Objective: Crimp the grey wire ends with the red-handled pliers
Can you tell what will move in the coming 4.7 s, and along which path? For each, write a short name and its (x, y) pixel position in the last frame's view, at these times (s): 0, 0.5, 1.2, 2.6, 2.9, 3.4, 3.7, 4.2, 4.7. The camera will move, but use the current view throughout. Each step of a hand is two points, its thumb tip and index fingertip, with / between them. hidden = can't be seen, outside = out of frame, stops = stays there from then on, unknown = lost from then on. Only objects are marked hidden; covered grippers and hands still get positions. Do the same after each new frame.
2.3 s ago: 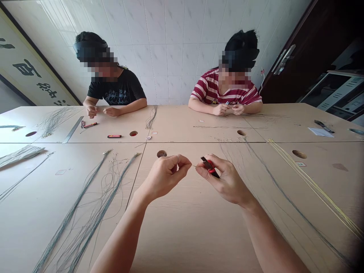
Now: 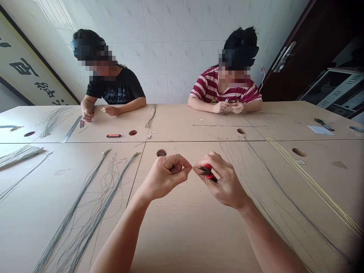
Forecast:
red-handled pliers: (208, 172) (206, 168) (191, 153) (197, 161) (201, 159) (209, 154) (213, 158) (214, 170) (214, 169)
thin grey wire: (192, 168) (189, 162) (180, 152) (184, 157) (183, 155) (150, 178) (108, 185) (192, 167) (185, 184)
left hand: (186, 171)/(187, 174) (186, 161)/(187, 150) (180, 155)/(178, 157) (182, 156)/(181, 163) (179, 151)/(180, 153) (91, 216)/(96, 227) unknown
right hand: (202, 171)/(201, 175) (198, 162)/(196, 167) (181, 155)/(186, 160) (190, 160)/(191, 163) (192, 157)/(195, 162) (200, 153)/(204, 160) (204, 158)/(207, 163) (202, 168)/(201, 173) (208, 167)/(202, 170)

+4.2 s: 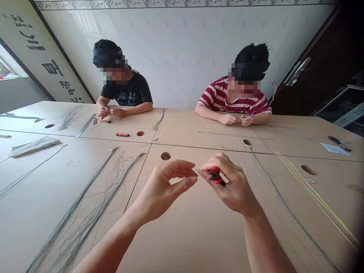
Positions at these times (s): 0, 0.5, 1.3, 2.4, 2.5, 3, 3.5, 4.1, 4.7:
red-handled pliers: (216, 176) (216, 175) (216, 175) (208, 178) (206, 180) (200, 180) (207, 169) (203, 171) (200, 171)
thin grey wire: (195, 171) (186, 186) (197, 171) (192, 173) (192, 173) (187, 171) (191, 167) (191, 167) (189, 165)
left hand: (198, 178)/(196, 165) (162, 167)/(164, 160) (192, 171)/(192, 180) (189, 171)/(188, 180) (189, 170)/(186, 180) (185, 166)/(182, 177) (189, 172)/(192, 165) (188, 165)/(188, 172) (187, 163)/(188, 170)
right hand: (204, 173)/(203, 177) (210, 172)/(204, 174) (206, 174)/(206, 178) (202, 175)/(199, 178) (204, 175)/(198, 179) (201, 172)/(192, 175) (195, 168)/(197, 172) (197, 168)/(196, 171) (195, 168)/(194, 171)

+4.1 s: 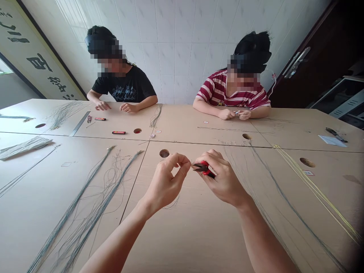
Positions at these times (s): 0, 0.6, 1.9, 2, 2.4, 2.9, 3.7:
red-handled pliers: (204, 169) (201, 169) (204, 175) (201, 176) (202, 179) (209, 176) (206, 177)
left hand: (188, 163)/(188, 170) (187, 162)/(188, 169) (185, 171)/(186, 176) (185, 170)/(186, 177) (188, 169)/(188, 175) (188, 174)/(187, 181) (193, 169)/(193, 172)
right hand: (197, 166)/(197, 170) (196, 166)/(194, 169) (195, 174)/(196, 178) (198, 174)/(195, 178) (202, 174)/(196, 179) (200, 177)/(201, 181) (194, 176)/(201, 182)

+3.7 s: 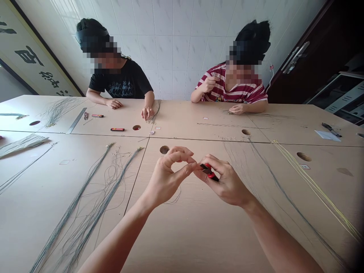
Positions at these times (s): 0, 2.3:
red-handled pliers: (209, 172) outside
thin grey wire: (196, 165) (319, 249)
left hand: (196, 164)/(196, 167) outside
right hand: (197, 171)/(204, 177) outside

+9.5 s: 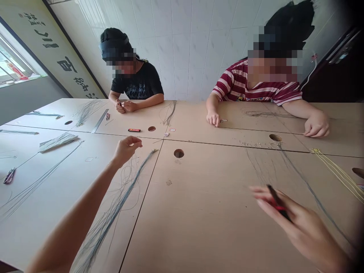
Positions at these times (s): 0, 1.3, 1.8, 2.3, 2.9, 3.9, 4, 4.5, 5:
red-handled pliers: (279, 205) (152, 132) (160, 97) outside (259, 128) (243, 156) (244, 156) (234, 156) (235, 160)
thin grey wire: hidden (134, 154) (137, 155) (153, 129) (171, 144) (220, 155) (220, 154) (214, 155) (210, 157)
left hand: (142, 144)/(140, 144) (138, 156)/(141, 159) (141, 163)/(144, 169) (141, 164)/(143, 170) (136, 159)/(135, 165) (218, 153)/(217, 159) (219, 152)/(218, 158) (215, 152)/(212, 146) (209, 153)/(208, 147)
right hand: (247, 195)/(243, 192) (141, 126)/(140, 128) (148, 89)/(146, 94) outside (242, 115)/(251, 123) (234, 147)/(238, 159) (235, 147)/(239, 158) (227, 148)/(231, 159) (219, 157)/(213, 154)

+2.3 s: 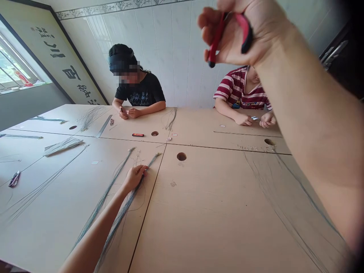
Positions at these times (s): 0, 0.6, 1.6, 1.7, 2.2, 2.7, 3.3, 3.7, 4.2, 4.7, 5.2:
red-handled pliers: (226, 27) (254, 130) (242, 154) (243, 154) (235, 155) (235, 159) (238, 160) (241, 159) (241, 159) (237, 162) (237, 163)
thin grey wire: (162, 133) (178, 146) (223, 154) (223, 153) (217, 154) (214, 156) (218, 153) (222, 154) (221, 161) stops
left hand: (146, 166)/(148, 173) (144, 160)/(142, 167) (221, 152)/(220, 158) (221, 152)/(221, 157) (219, 152)/(215, 147) (213, 153)/(211, 148) (216, 150)/(211, 143) (222, 153)/(216, 146) (215, 156)/(222, 146) (220, 160)/(224, 159) (225, 160)/(218, 168)
right hand: (231, 17)/(199, 23) (240, 120)/(248, 127) (235, 147)/(239, 157) (235, 147)/(239, 157) (229, 148)/(232, 158) (222, 156)/(216, 154) (224, 158)/(225, 160) (225, 156)/(226, 159) (226, 159)/(226, 163) (224, 162)/(224, 168) (226, 162)/(226, 168)

